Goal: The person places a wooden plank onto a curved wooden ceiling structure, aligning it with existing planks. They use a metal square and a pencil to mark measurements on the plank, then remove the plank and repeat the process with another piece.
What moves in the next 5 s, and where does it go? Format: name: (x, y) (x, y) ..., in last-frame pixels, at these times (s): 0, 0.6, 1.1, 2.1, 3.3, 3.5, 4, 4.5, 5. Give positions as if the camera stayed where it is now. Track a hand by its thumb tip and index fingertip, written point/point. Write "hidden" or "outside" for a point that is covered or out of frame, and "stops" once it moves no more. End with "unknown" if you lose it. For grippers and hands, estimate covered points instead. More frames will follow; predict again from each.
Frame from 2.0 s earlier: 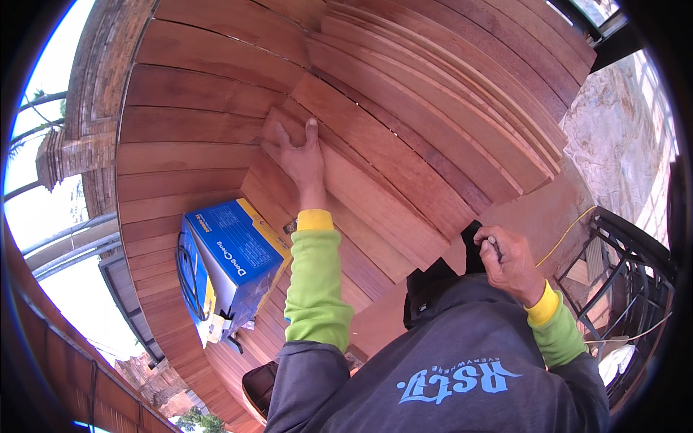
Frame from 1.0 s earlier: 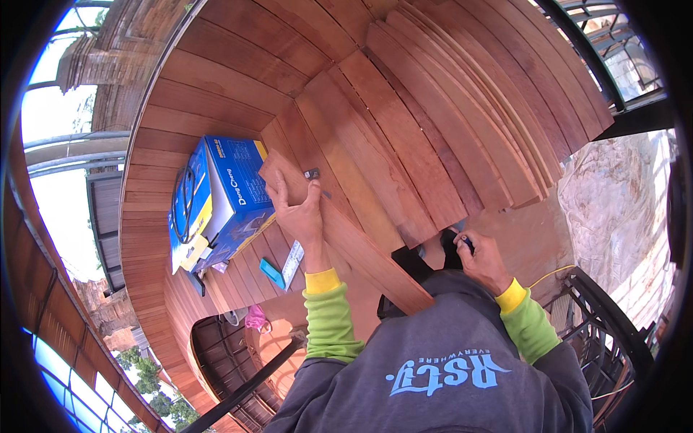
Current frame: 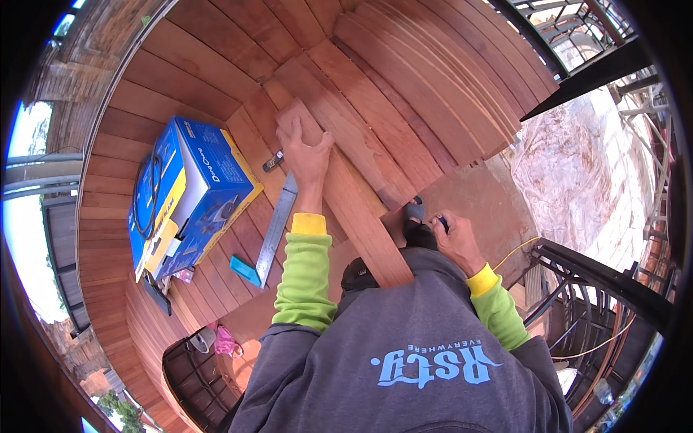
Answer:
reddish wooden plank: (346, 197) (348, 196) (354, 193) (356, 183) (218, 206) (186, 286) (238, 325) (242, 331) (226, 353)
reddish wooden plank: (350, 130) (350, 130) (344, 126) (371, 106) (343, 168) stops
blue carpenter's pencil: (443, 223) (418, 205) (420, 198) (448, 181) hidden hidden (336, 288) (339, 281) (330, 273)
left hand: (327, 136)/(294, 118) (328, 132)/(297, 114) (334, 139)/(302, 125) (352, 137)/(322, 125) (305, 238)/(279, 198) (267, 267)/(237, 262) (256, 300)/(257, 312) (265, 314)/(264, 328) (244, 347)/(240, 358)
right hand: (435, 220)/(433, 220) (405, 203)/(405, 214) (405, 193)/(403, 205) (450, 151)/(432, 156) (385, 261)/(384, 255) (351, 285)/(337, 273) (322, 297)/(316, 282) (324, 288)/(322, 277) (318, 280)/(315, 271)

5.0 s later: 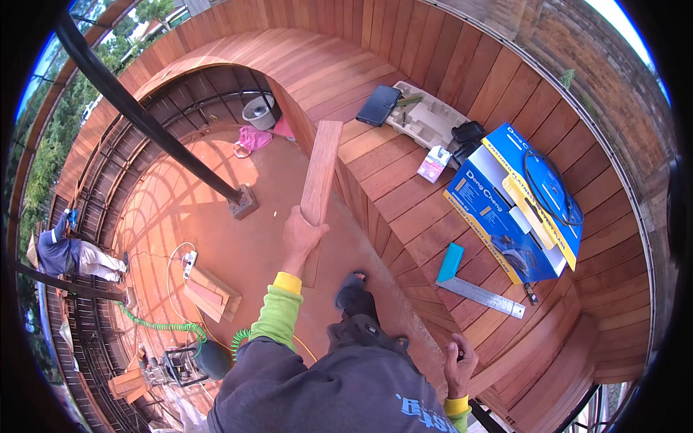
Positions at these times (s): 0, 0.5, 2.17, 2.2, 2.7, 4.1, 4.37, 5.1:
reddish wooden plank: (316, 200) (312, 112) (318, 92) stops
blue carpenter's pencil: (459, 354) (405, 284) (436, 409) (439, 408) (468, 399) hidden hidden hidden
left hand: (325, 226)/(303, 212) (305, 133)/(297, 117) (445, 379)/(436, 381) (447, 381)/(438, 383) (472, 384)/(462, 385) (482, 379)/(475, 384) (484, 377)/(474, 382) (475, 302)/(484, 287)
right hand: (451, 343)/(454, 336) (398, 272)/(402, 270) (443, 406)/(440, 401) (447, 404)/(443, 399) (474, 390)/(467, 389) (484, 385)/(475, 387) stops

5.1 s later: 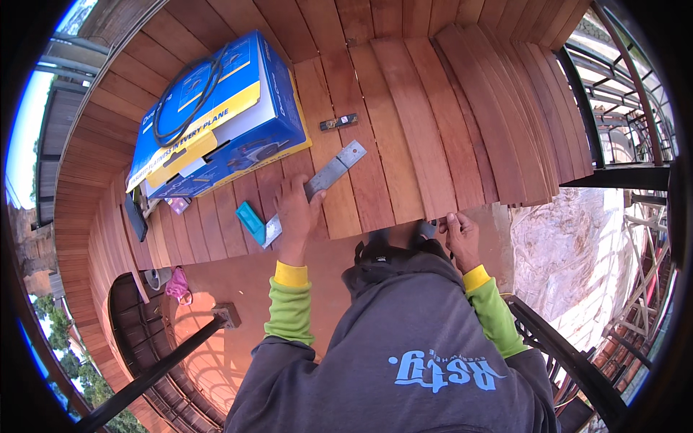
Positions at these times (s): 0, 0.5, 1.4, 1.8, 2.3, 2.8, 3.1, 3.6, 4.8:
metal try square with teal handle: (313, 188) (321, 193) (364, 224) (379, 232) (388, 231) stops
blue carpenter's pencil: hidden (439, 239) (455, 237) (463, 235) (460, 233) (461, 229) stops
left hand: (320, 195)/(306, 180) (335, 198)/(321, 184) (420, 205)/(414, 204) (431, 216)/(421, 216) (434, 219)/(430, 214) stops
right hand: (449, 213)/(441, 224) (449, 222)/(440, 229) (459, 233)/(451, 238) (455, 223)/(449, 227) stops

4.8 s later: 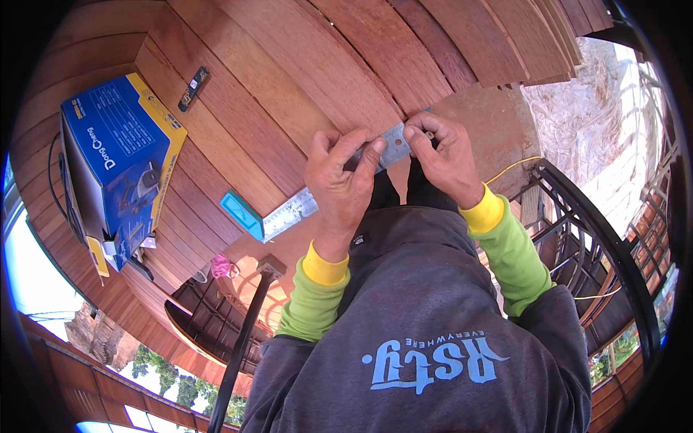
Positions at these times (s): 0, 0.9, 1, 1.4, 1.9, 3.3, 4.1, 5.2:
blue carpenter's pencil: (430, 135) (429, 134) (429, 133) (430, 133) (429, 133) (456, 219) (482, 132) (427, 84)
right hand: (409, 131)/(406, 138) (408, 130)/(406, 138) (408, 130)/(407, 138) (407, 130)/(407, 137) (408, 131)/(407, 138) (447, 194)/(442, 187) (469, 136)/(455, 156) (401, 111)/(407, 105)

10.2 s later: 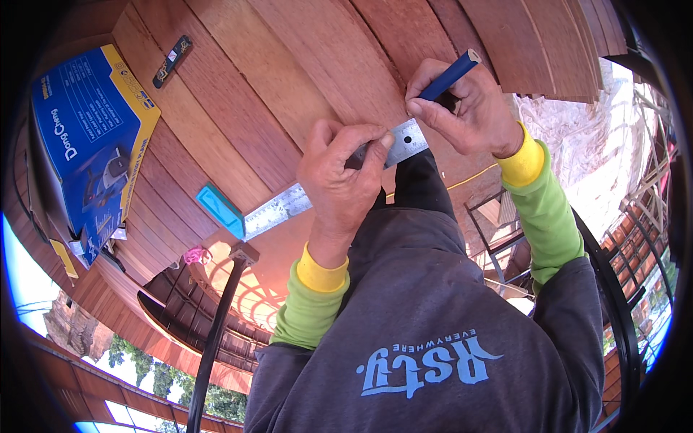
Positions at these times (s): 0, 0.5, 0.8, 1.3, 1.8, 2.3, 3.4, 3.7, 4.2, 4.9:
metal try square with teal handle: (302, 197) (301, 196) (301, 197) (301, 197) (301, 198) (299, 197) (301, 197) (301, 199) (279, 229) (263, 209)
blue carpenter's pencil: (444, 81) (439, 85) (439, 84) (455, 72) (446, 78) (447, 79) (445, 86) (443, 83) (519, 135) (399, 159)
left hand: (386, 139)/(378, 130) (386, 140)/(378, 131) (386, 140)/(377, 131) (385, 138)/(378, 130) (384, 139)/(378, 130) (385, 138)/(380, 131) (385, 138)/(380, 131) (385, 137)/(379, 130) (359, 164)/(345, 153) (338, 154)/(333, 143)
right hand: (414, 105)/(422, 102) (411, 110)/(420, 105) (410, 108)/(420, 102) (418, 97)/(423, 98) (414, 101)/(422, 99) (415, 102)/(422, 97) (412, 107)/(420, 102) (413, 102)/(421, 100) (495, 128)/(476, 128) (381, 154)/(380, 155)

